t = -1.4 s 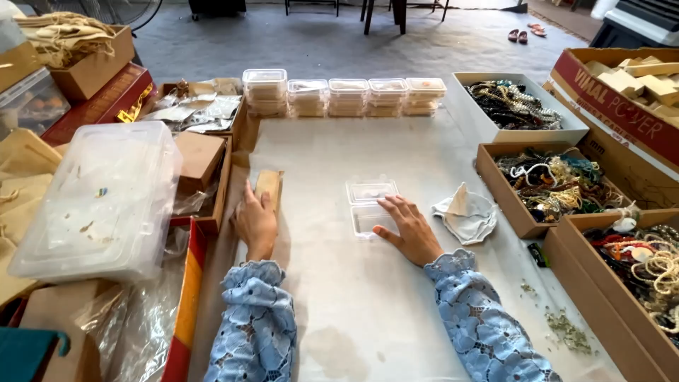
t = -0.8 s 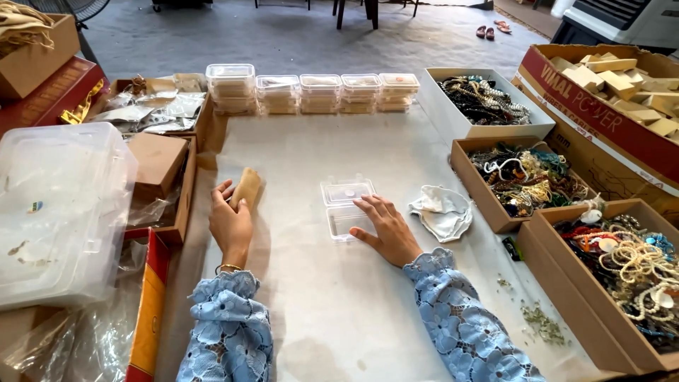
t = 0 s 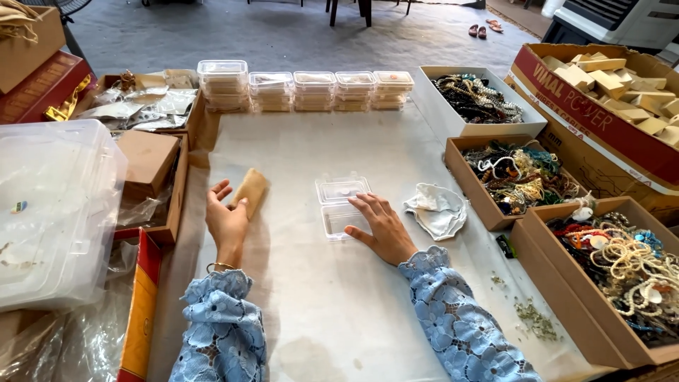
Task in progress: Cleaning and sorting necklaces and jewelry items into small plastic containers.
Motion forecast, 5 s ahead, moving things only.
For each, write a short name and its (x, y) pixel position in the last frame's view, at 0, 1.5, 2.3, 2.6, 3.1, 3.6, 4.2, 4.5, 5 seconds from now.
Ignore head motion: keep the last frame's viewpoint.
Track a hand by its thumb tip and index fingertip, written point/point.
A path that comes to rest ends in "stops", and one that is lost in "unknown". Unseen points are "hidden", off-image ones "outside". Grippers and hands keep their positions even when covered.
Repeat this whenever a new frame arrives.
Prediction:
folded tan pouch: (250, 193) (353, 218) (356, 221) (348, 222) (351, 220) (354, 220) hidden hidden hidden
left hand: (245, 200)/(227, 182) (341, 214)/(346, 205) (350, 215)/(347, 211) (322, 204)/(309, 179) (323, 209)/(325, 194) (328, 198)/(322, 192) (330, 206)/(328, 195) (328, 210)/(327, 198) (339, 221)/(328, 204)
right hand: (346, 231)/(352, 199) (365, 209)/(361, 203) (368, 213)/(383, 183) (367, 212)/(383, 180) (372, 210)/(369, 192) (384, 201)/(371, 195) (374, 208)/(365, 194) (374, 211)/(363, 197) (373, 211)/(363, 202)

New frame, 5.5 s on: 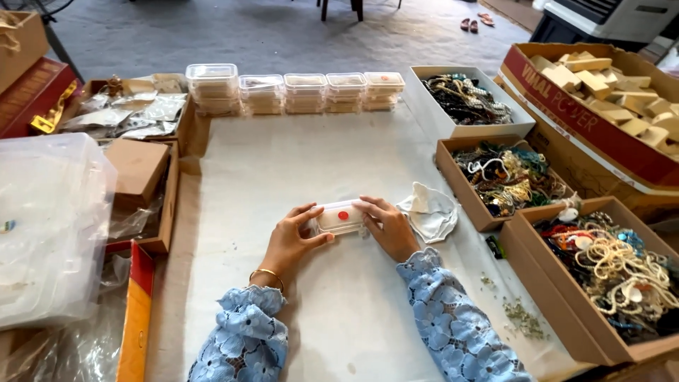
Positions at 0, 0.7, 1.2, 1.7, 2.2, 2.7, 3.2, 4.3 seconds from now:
white cleaning cloth: (430, 212) (399, 188) (354, 213) (340, 215) (327, 221) (324, 222) (327, 219) (330, 215)
left hand: (332, 237)/(323, 207) (336, 237)/(324, 209) (334, 237)/(321, 202) (334, 240)/(323, 203) (335, 240)/(322, 203) (333, 244)/(322, 199) (334, 244)/(313, 190) (334, 241)/(311, 188)
right hand: (366, 213)/(358, 200) (404, 200)/(401, 176) (359, 230)/(342, 211) (342, 229)/(332, 216) (337, 233)/(326, 217) (329, 241)/(324, 216) (331, 238)/(332, 211) (338, 230)/(337, 209)

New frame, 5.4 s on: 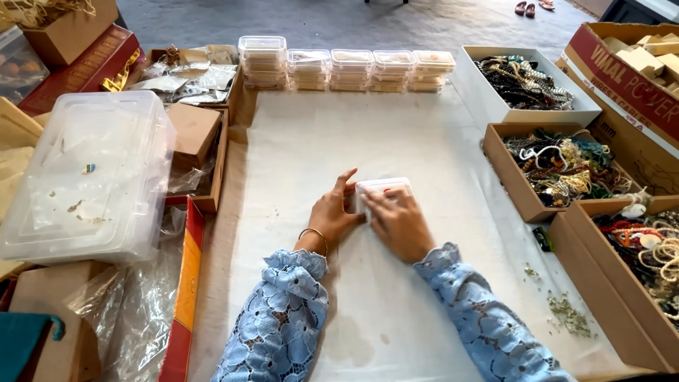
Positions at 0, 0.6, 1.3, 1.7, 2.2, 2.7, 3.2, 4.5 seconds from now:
small clear plastic container with red sticker: (382, 195) (382, 193) (373, 195) (380, 192) (375, 194) (373, 196) (373, 195) (359, 185)
white cleaning cloth: (366, 196) (362, 195) (384, 177) (358, 192) (359, 195) (383, 209) (392, 177) (392, 178)
right hand: (375, 211)/(369, 192) (364, 217)/(357, 193) (380, 199)/(379, 179) (362, 218)/(358, 191) (365, 217)/(362, 196) (385, 208)/(384, 194) (389, 197)/(388, 179) (395, 195)/(390, 177)

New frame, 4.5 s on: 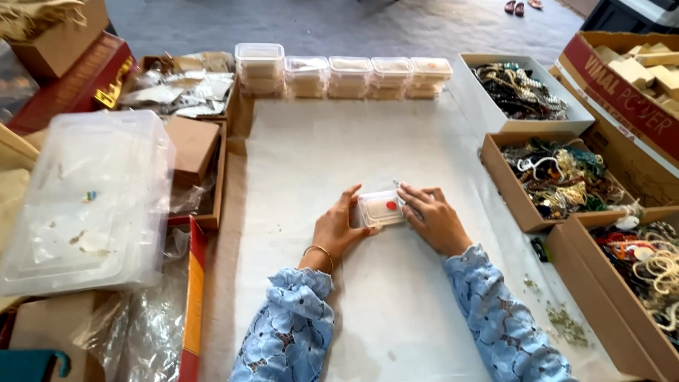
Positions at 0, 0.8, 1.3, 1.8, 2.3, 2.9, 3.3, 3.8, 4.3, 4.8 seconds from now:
small clear plastic container with red sticker: (381, 209) (408, 204) (384, 114) (337, 24) (334, 31) (340, 29) stops
white cleaning cloth: (401, 191) (421, 210) (423, 203) (417, 205) (415, 201) (415, 200) (423, 205) (456, 235) (447, 255) (444, 253)
cream bead necklace strands: (656, 270) (656, 270) (656, 270) (656, 270) (656, 270) (656, 270) (656, 270) (656, 270) (656, 270) outside
left hand: (378, 233)/(359, 183) (394, 223)/(394, 191) (350, 149)/(361, 126) (303, 71)/(316, 48) (303, 71)/(311, 43) (318, 72)/(304, 26) (419, 179)/(446, 138) (434, 241)/(438, 215) (433, 251)/(426, 248) (432, 251)/(425, 248)
right hand: (405, 209)/(399, 190) (425, 222)/(420, 206) (426, 217)/(420, 201) (424, 224)/(416, 203) (423, 220)/(415, 198) (424, 219)/(415, 198) (432, 219)/(420, 203) (444, 234)/(451, 223) outside outside

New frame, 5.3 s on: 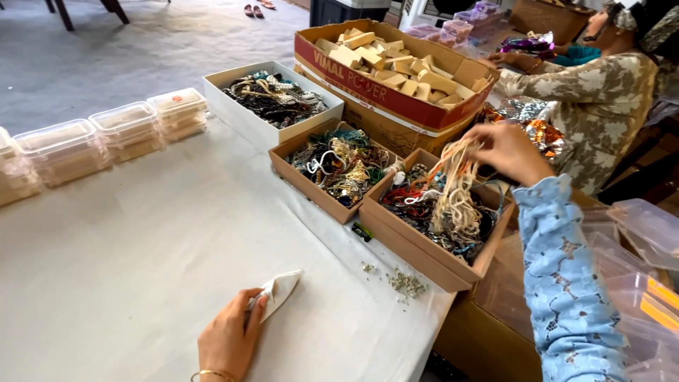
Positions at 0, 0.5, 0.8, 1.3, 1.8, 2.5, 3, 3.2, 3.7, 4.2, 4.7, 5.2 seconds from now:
grey-green stone bead necklace: hidden hidden hidden hidden hidden hidden hidden hidden hidden (433, 216) (450, 212) (426, 204)
cream bead necklace strands: (456, 191) (432, 197) (437, 199) (434, 180) stops
brown bead necklace with yellow piece: hidden hidden hidden (420, 217) (439, 196) (439, 197) (432, 193) (428, 199) (428, 196) (441, 160) (478, 111) (484, 157)
right hand: (465, 158)/(464, 143) (448, 211)/(438, 203) (456, 206)/(452, 202) (421, 226)/(415, 214) (459, 183)/(457, 176) (441, 209)/(443, 204) (430, 203)/(429, 199) (424, 204)/(422, 201) (436, 208)/(431, 200) (471, 131)/(469, 128) (547, 43)/(551, 34) (478, 117)/(481, 110)

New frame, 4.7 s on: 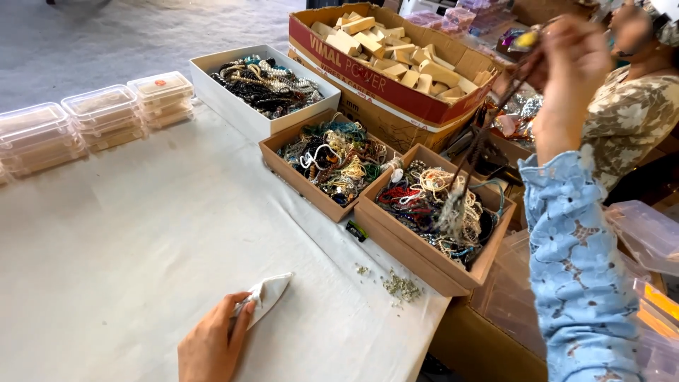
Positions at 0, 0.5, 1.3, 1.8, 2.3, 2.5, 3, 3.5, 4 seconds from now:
white cleaning cloth: (266, 295) (266, 294) (266, 294) (266, 292) (269, 290) (224, 262) (175, 232) (246, 247) (166, 267)
grey-green stone bead necklace: (452, 215) (426, 206) (435, 186) (490, 112) (424, 138) (293, 214) (165, 276) (171, 275) (145, 297)
brown bead necklace with yellow piece: (492, 111) (498, 163) (429, 207) stops
left hand: (249, 306)/(245, 300) (249, 305)/(243, 300) (248, 303)/(243, 297) (250, 303)/(245, 297) (253, 300)/(248, 292) (205, 273)/(204, 269) (151, 252)/(152, 243) (147, 320)/(130, 309) (154, 294)/(142, 291)
right hand: (566, 40)/(570, 31) (486, 116)/(489, 110) (453, 156)/(450, 158) (554, 42)/(536, 52) (448, 63)/(426, 49) (294, 165)/(270, 149) (210, 243)/(197, 227) (240, 238)/(234, 232) (149, 296)/(137, 280)

